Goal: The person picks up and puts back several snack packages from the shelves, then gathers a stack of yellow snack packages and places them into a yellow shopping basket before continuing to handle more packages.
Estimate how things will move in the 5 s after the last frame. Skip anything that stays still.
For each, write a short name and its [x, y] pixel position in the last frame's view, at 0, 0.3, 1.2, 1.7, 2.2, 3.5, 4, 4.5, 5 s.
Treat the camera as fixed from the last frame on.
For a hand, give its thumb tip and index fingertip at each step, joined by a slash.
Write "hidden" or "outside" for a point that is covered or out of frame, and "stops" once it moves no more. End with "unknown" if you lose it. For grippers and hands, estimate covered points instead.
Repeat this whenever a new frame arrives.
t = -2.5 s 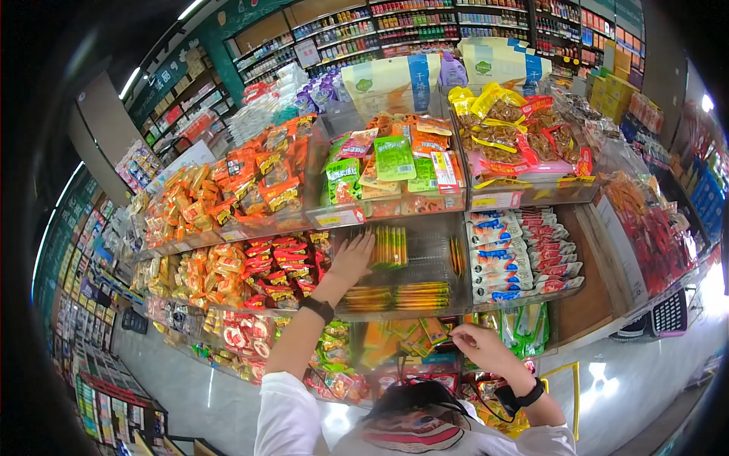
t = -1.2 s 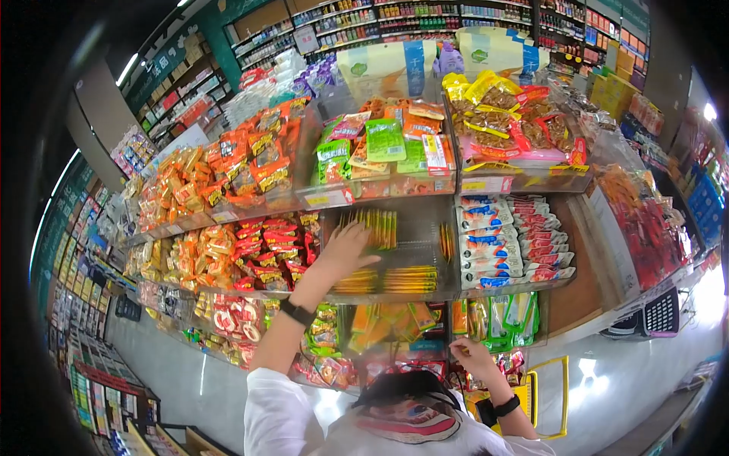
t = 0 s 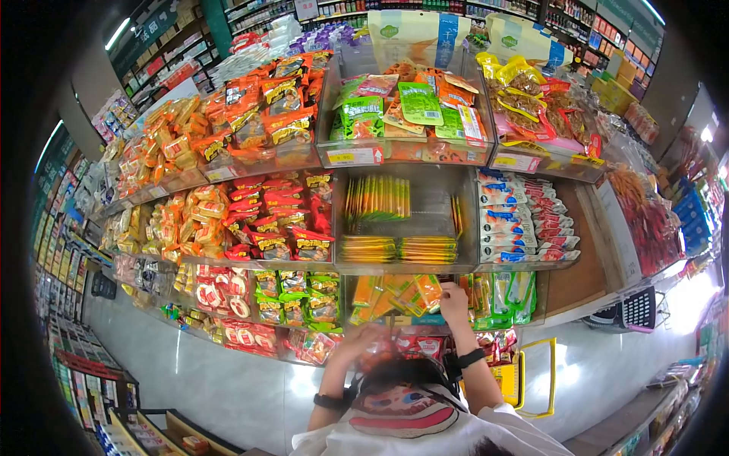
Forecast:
stack of yellow-orange snack packets: [428, 293] [360, 307] [301, 336] [294, 334] [289, 339] [301, 327] [262, 335] [275, 335] [315, 325]
yellow-orange snack packet: hidden hidden hidden hidden hidden hidden hidden [392, 289] [357, 319]
left hand: [378, 330]/[381, 328] [365, 319]/[369, 315] [298, 337]/[301, 330] [292, 335]/[295, 327] [287, 340]/[291, 332] [296, 331]/[304, 318] [259, 335]/[265, 329] [275, 338]/[280, 331] [309, 325]/[318, 316]
right hand: [438, 294]/[435, 287] [376, 318]/[375, 312] [427, 309]/[420, 293] [425, 316]/[415, 298] [414, 314]/[403, 299] [310, 323]/[317, 317] [400, 293]/[395, 276] [402, 290]/[398, 275] [367, 318]/[369, 323]

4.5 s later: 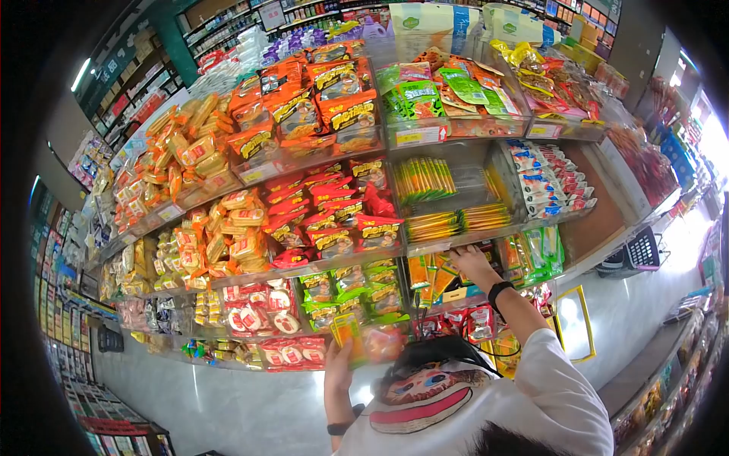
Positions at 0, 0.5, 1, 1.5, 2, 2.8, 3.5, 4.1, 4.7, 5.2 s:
stack of yellow-orange snack packets: [347, 339] [400, 312] [429, 320] [418, 342] [442, 334] [500, 282] [501, 291] [523, 269] [524, 266] [531, 223]
yellow-orange snack packet: [448, 264] [447, 291] hidden hidden hidden hidden hidden hidden hidden hidden
left hand: [349, 341]/[350, 333] [398, 312]/[399, 302] [438, 325]/[427, 305] [428, 348]/[412, 333] [458, 336]/[441, 325] [492, 285]/[481, 281] [508, 301]/[491, 286] [526, 278]/[509, 269] [531, 270]/[508, 262] [518, 209]/[506, 208]
right hand: [458, 263]/[451, 250] [457, 288]/[458, 293] [445, 306]/[447, 302] [445, 260]/[446, 247] [450, 270]/[450, 253] [522, 288]/[520, 281] [516, 291]/[513, 278] [533, 283]/[534, 251] [537, 280]/[535, 242] [531, 221]/[522, 208]

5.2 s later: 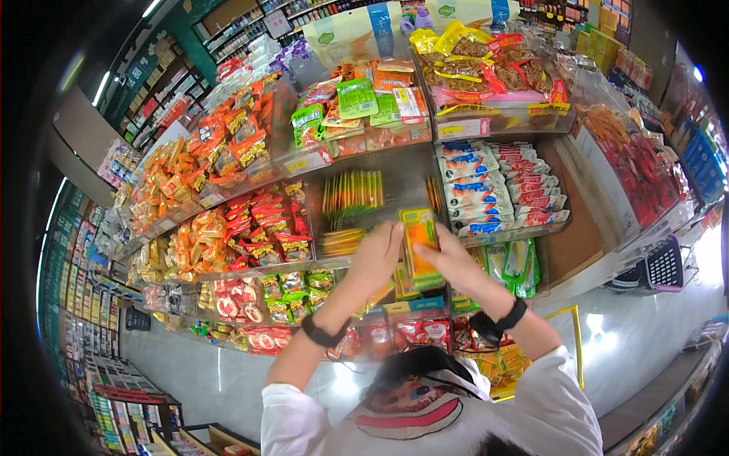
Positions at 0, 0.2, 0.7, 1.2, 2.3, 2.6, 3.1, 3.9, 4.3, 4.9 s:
stack of yellow-orange snack packets: [421, 247] [414, 217] [403, 196] [396, 188] [372, 193] [377, 191] stops
left hand: [400, 232]/[396, 229] [386, 215]/[387, 200] [380, 211]/[383, 196] [366, 203]/[369, 186] [357, 210]/[363, 184] [364, 204]/[363, 184] [367, 205]/[376, 187] [376, 206]/[384, 197] [381, 208]/[379, 196] [389, 304]/[387, 305]
right hand: [416, 246]/[415, 230] [409, 213]/[408, 206] [398, 190]/[400, 191] [389, 185]/[393, 183] [371, 186]/[374, 178] [379, 188]/[382, 187] [390, 197]/[391, 198] [416, 228]/[408, 222] [452, 276]/[447, 269] [407, 299]/[402, 277]

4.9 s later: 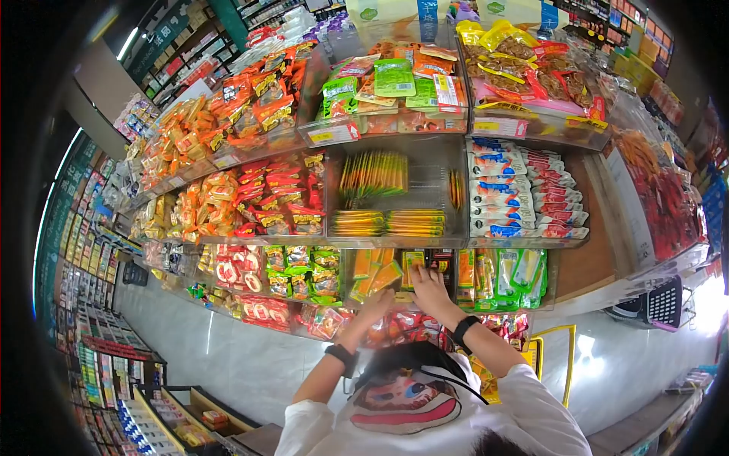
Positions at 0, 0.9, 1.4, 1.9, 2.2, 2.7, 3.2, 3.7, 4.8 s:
small stack of yellow-orange snack packets: [412, 267] [417, 289] [391, 280] [294, 346] [302, 363] [362, 329] [452, 255] [447, 232] [392, 170]
left hand: [394, 293]/[391, 293] [407, 291]/[404, 280] [322, 310]/[324, 297] [263, 327]/[294, 320] [289, 346]/[309, 336] [347, 317]/[358, 304] [401, 181]/[398, 177] [415, 191]/[419, 175] [382, 168]/[383, 151]
right hand: [413, 291]/[412, 267] [434, 305]/[431, 295] [403, 303]/[406, 287] [309, 377]/[292, 362] [310, 387]/[304, 369] [372, 325]/[373, 317] [460, 251]/[455, 253] [457, 225]/[455, 228] [397, 166]/[401, 165]

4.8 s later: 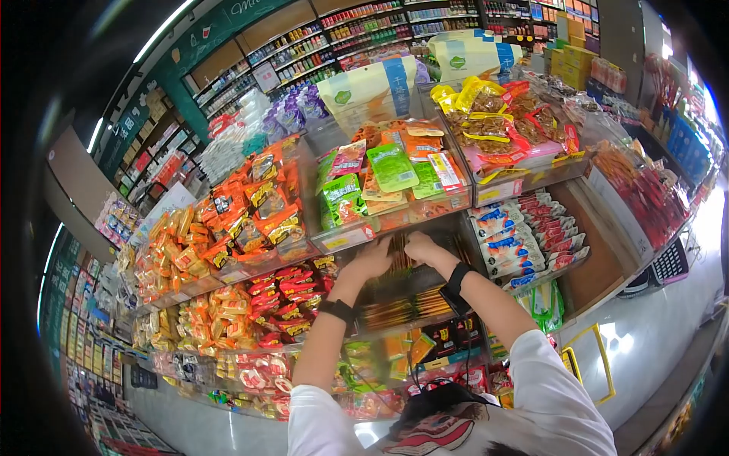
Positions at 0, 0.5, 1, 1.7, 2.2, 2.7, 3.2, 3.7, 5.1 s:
small stack of yellow-orange snack packets: [402, 253] [404, 254] [405, 253] [408, 252] [417, 250] stops
bunch of yellow-orange snack packets: [419, 349] [419, 349] [419, 349] [419, 349] [419, 349] [419, 349] [403, 365] [384, 389] [330, 393]
left hand: [395, 255]/[389, 237] [374, 293]/[367, 264] [375, 287]/[371, 245] [382, 287]/[369, 245] [379, 358]/[372, 351] [407, 375]/[398, 369] [409, 372]/[390, 376] [379, 397]/[375, 395] [314, 384]/[322, 382]
right hand: [407, 248]/[408, 245] [404, 245]/[407, 237] [404, 247]/[406, 241] [407, 246]/[410, 239] [420, 251]/[426, 245] [441, 358]/[439, 360] [424, 360]/[414, 354] [416, 356]/[408, 348] [379, 346]/[385, 344]

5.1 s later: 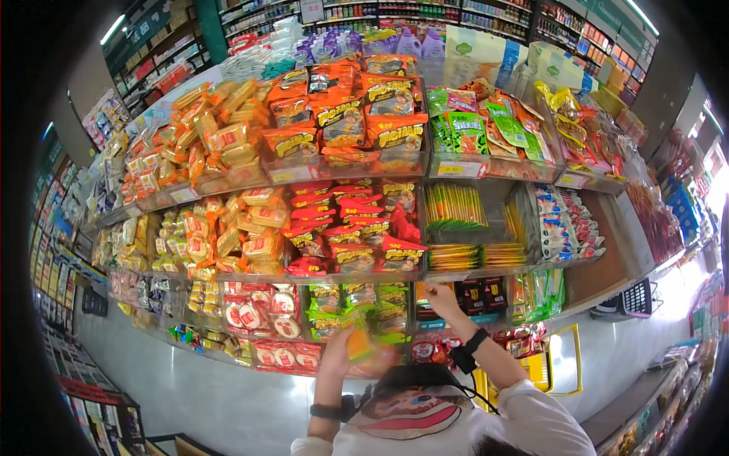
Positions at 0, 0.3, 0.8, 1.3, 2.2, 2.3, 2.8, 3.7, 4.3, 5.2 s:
bunch of yellow-orange snack packets: [361, 340] [338, 342] [355, 340] [395, 332] [337, 343] [336, 345] [363, 332] [369, 339] [356, 348] [394, 329]
yellow-orange snack packet: [423, 292] [424, 293] [460, 312] hidden hidden hidden hidden hidden hidden hidden
left hand: [350, 328]/[357, 325] [333, 337]/[338, 331] [349, 335]/[360, 327] [383, 333]/[389, 325] [329, 328]/[339, 328] [329, 328]/[338, 328] [357, 310]/[368, 312] [361, 342]/[372, 334] [356, 339]/[362, 336] [384, 345]/[392, 326]
right hand: [422, 293]/[425, 292] [421, 288]/[429, 291] [467, 318]/[470, 320] [408, 335]/[410, 309] [426, 282]/[419, 273] [430, 285]/[424, 278] [444, 306]/[445, 298] [414, 320]/[414, 320] [424, 291]/[434, 296] [393, 352]/[400, 343]

